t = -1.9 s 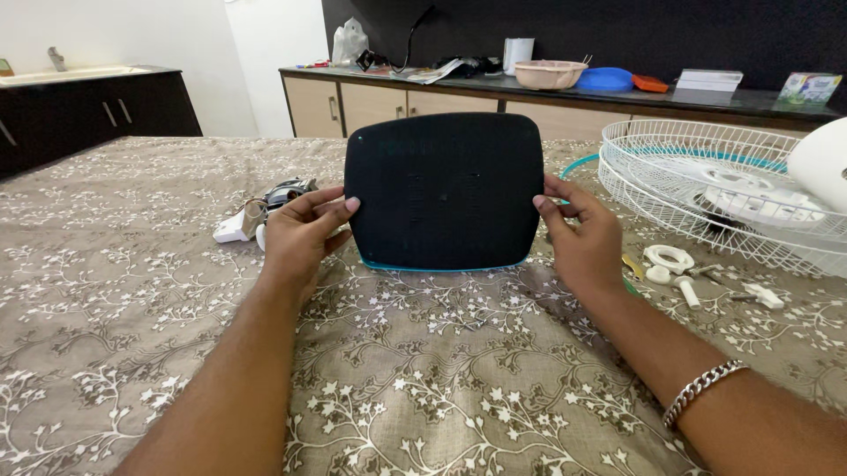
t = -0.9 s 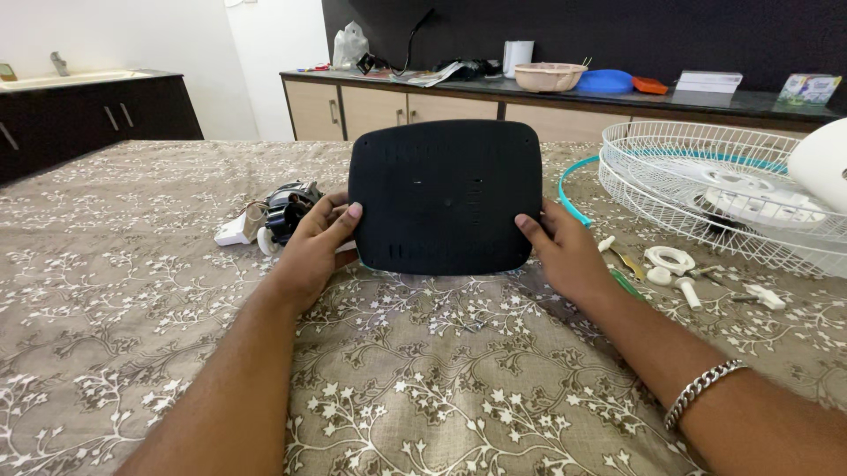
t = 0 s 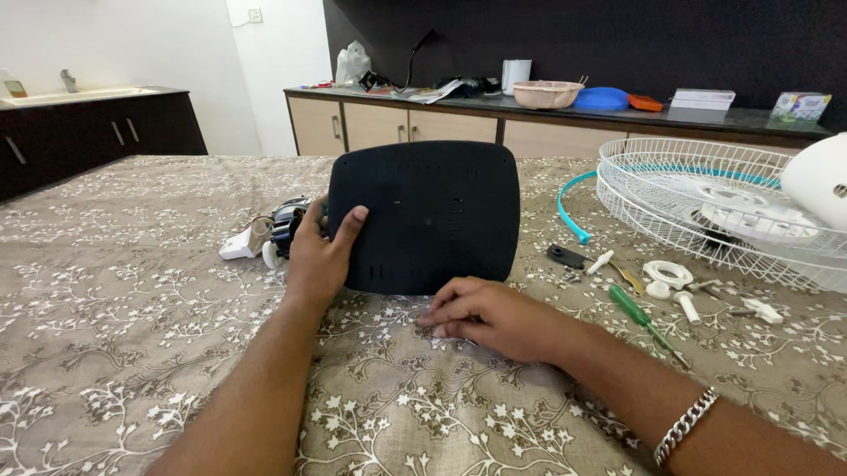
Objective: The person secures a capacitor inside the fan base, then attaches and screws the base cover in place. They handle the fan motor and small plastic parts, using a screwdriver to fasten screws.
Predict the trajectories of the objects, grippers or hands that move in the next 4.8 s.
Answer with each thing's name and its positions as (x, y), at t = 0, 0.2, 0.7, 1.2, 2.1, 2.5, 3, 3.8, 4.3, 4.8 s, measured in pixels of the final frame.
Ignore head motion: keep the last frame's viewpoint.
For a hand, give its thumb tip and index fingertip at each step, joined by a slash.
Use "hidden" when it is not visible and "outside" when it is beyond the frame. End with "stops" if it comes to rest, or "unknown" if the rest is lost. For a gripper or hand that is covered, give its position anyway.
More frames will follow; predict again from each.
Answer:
small silver screw: (421, 325) (422, 326) (427, 326) (440, 286) (445, 282) (451, 268) (477, 230) (513, 163) (510, 164) (503, 156)
left hand: (361, 211)/(334, 197) (363, 211)/(341, 207) (370, 211)/(353, 203) (370, 211)/(346, 205) (367, 207)/(355, 198) (332, 188)/(344, 186) (336, 175)/(331, 164) (491, 201)/(472, 118) (495, 202)/(472, 144) (498, 199)/(471, 150)
right hand: (441, 336)/(415, 325) (443, 334)/(428, 329) (435, 327)/(427, 323) (451, 283)/(444, 283) (455, 287)/(460, 280) (466, 276)/(457, 268) (481, 237)/(486, 232) (531, 166)/(518, 159) (519, 166)/(512, 167) (506, 159)/(514, 165)

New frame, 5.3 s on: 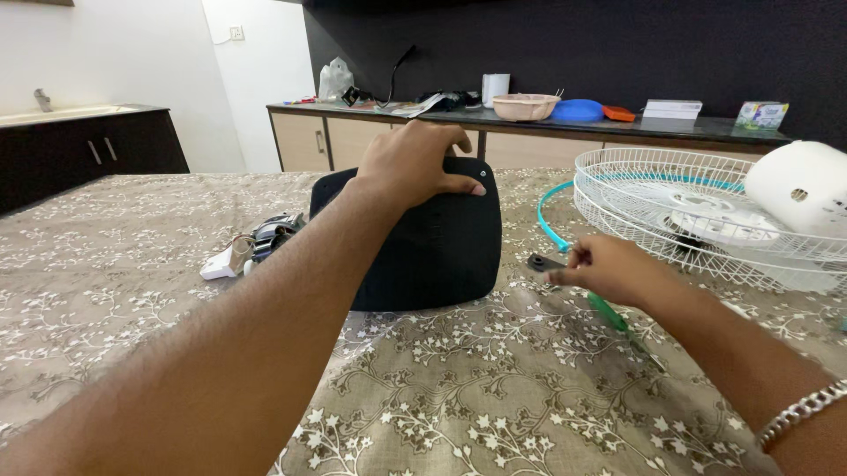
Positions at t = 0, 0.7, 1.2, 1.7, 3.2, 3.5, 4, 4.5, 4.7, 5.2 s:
green-handled screwdriver: (622, 328) (559, 192) (512, 172) (513, 171) hidden (487, 179) (494, 187) (500, 181) (503, 179) (509, 173)
left hand: (482, 197)/(463, 150) (484, 181)/(476, 167) (482, 186)/(472, 151) (482, 185)/(477, 156) (476, 182)/(472, 149) (482, 181)/(477, 154) (483, 180)/(478, 154) (486, 182)/(478, 147) (489, 186)/(476, 151) (487, 185)/(475, 155)
right hand: (543, 282)/(576, 280) (565, 197)/(554, 188) (512, 180)/(526, 162) (509, 177)/(526, 159) (484, 188)/(471, 155) (485, 189)/(477, 155) (487, 195)/(480, 161) (491, 188)/(477, 157) (496, 194)/(478, 153) (519, 190)/(494, 159)

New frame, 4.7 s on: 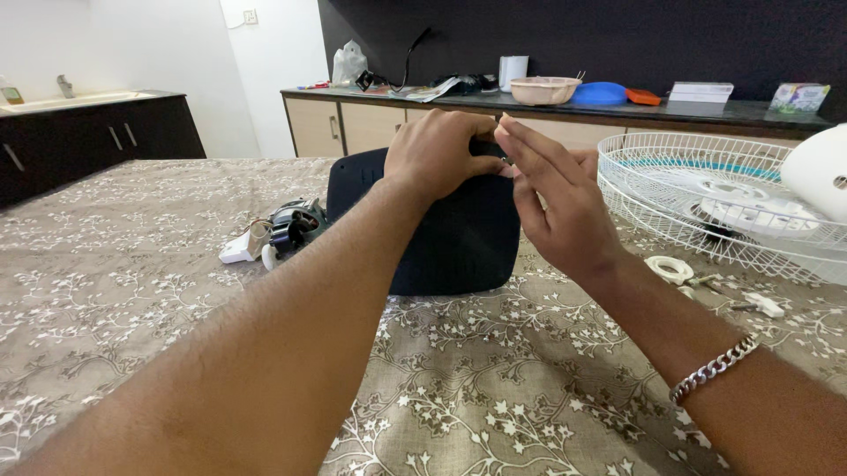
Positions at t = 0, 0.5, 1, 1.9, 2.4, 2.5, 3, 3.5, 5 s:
green-handled screwdriver: (528, 161) (534, 156) (535, 152) (528, 157) (525, 159) (527, 156) (524, 149) (511, 154) (523, 154)
left hand: (510, 172)/(496, 135) (507, 170)/(495, 140) (505, 169)/(495, 154) (502, 163)/(494, 148) (505, 169)/(495, 156) (504, 169)/(494, 155) (508, 167)/(497, 139) (503, 169)/(489, 136) (505, 167)/(496, 152)
right hand: (518, 179)/(501, 136) (541, 175)/(517, 142) (522, 166)/(532, 124) (513, 174)/(494, 146) (529, 174)/(524, 122) (529, 168)/(529, 117) (530, 160)/(519, 127) (524, 169)/(508, 132) (526, 165)/(522, 124)

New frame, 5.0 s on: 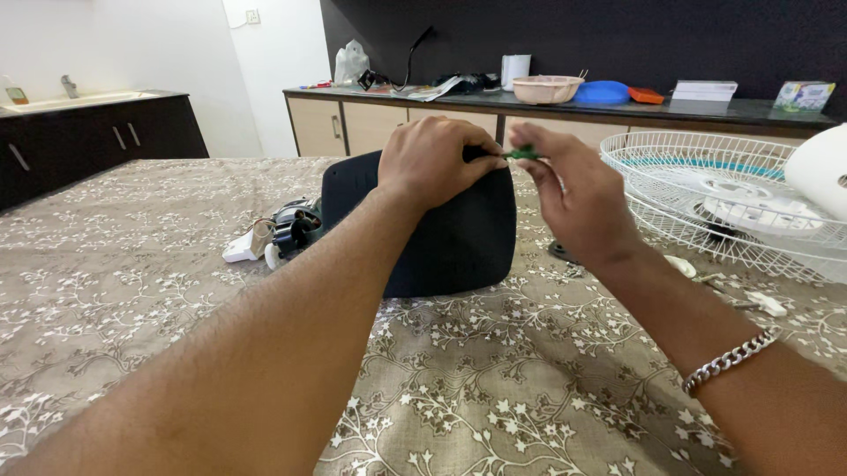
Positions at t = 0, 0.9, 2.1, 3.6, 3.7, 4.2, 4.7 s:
fan base with black cover: (426, 222) (416, 221) (431, 211) (429, 150) (438, 154) (445, 164) (444, 162)
green-handled screwdriver: (520, 155) (551, 208) hidden hidden (574, 306) stops
small silver screw: hidden (501, 156) (501, 156) (434, 56) (449, 60) (464, 75) (460, 73)
small silver screw: hidden hidden (458, 331) (436, 246) (440, 248) (449, 259) (438, 262)
left hand: (503, 167)/(494, 152) (481, 186)/(492, 146) (376, 224)/(361, 222) (388, 193)/(382, 188) (397, 196)/(387, 187) (406, 206)/(389, 201) (402, 203)/(394, 201)
right hand: (524, 165)/(520, 124) (505, 205)/(544, 225) (464, 340)/(461, 330) (451, 245)/(440, 242) (453, 247)/(441, 245) (460, 260)/(453, 256) (446, 263)/(446, 258)

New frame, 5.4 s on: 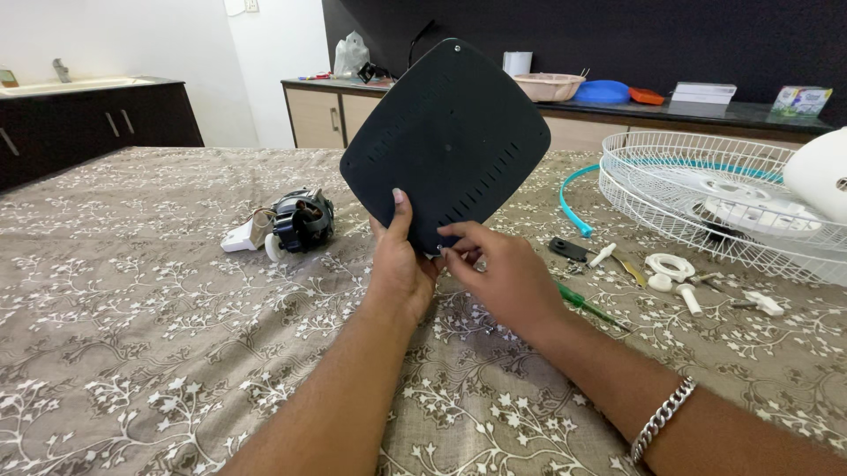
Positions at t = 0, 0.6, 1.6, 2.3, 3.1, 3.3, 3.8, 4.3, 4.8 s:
fan base with black cover: (446, 145) (450, 145) (448, 147) (362, 138) (456, 149) (475, 166) (474, 166) (472, 166) (470, 159)
green-handled screwdriver: (582, 303) (582, 303) hidden (558, 283) (502, 219) (497, 225) (482, 241) (479, 243) (456, 244)
small silver screw: (458, 48) (460, 47) (461, 48) (317, 55) (470, 54) (520, 80) (519, 84) (519, 84) (513, 76)
small silver screw: (439, 249) (432, 254) (438, 248) (394, 222) (444, 248) (442, 257) (441, 256) stops
left hand: (393, 191)/(386, 188) (395, 191)/(391, 189) (392, 194)/(392, 185) (343, 197)/(372, 197) (432, 208)/(405, 198) (438, 211)/(411, 200) (439, 210)/(416, 202) (435, 207)/(413, 201) (429, 203)/(412, 201)
right hand: (446, 255)/(445, 239) (444, 261)/(441, 240) (449, 237)/(477, 245) (542, 285)/(547, 286) (496, 219)/(504, 205) (485, 233)/(497, 217) (475, 251)/(486, 229) (471, 252)/(483, 232) (450, 257)/(458, 215)

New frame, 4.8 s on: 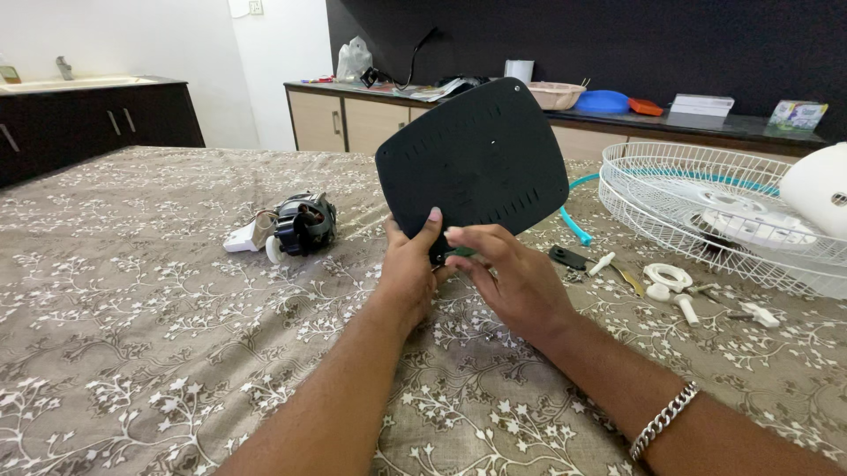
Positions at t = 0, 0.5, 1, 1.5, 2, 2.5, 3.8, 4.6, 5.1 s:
green-handled screwdriver: (459, 253) (444, 256) (445, 257) (445, 257) (445, 258) hidden (436, 264) (453, 269) (463, 272)
small silver screw: (516, 87) (515, 87) (509, 85) (510, 86) (514, 88) (517, 96) (523, 103) (527, 109) (523, 111)
right hand: (452, 265)/(461, 223) (446, 274)/(434, 235) (439, 286)/(420, 262) (449, 278)/(429, 246) (445, 278)/(434, 238) (445, 280)/(425, 253) (456, 275)/(429, 239) (456, 279)/(429, 261) (448, 277)/(446, 261)

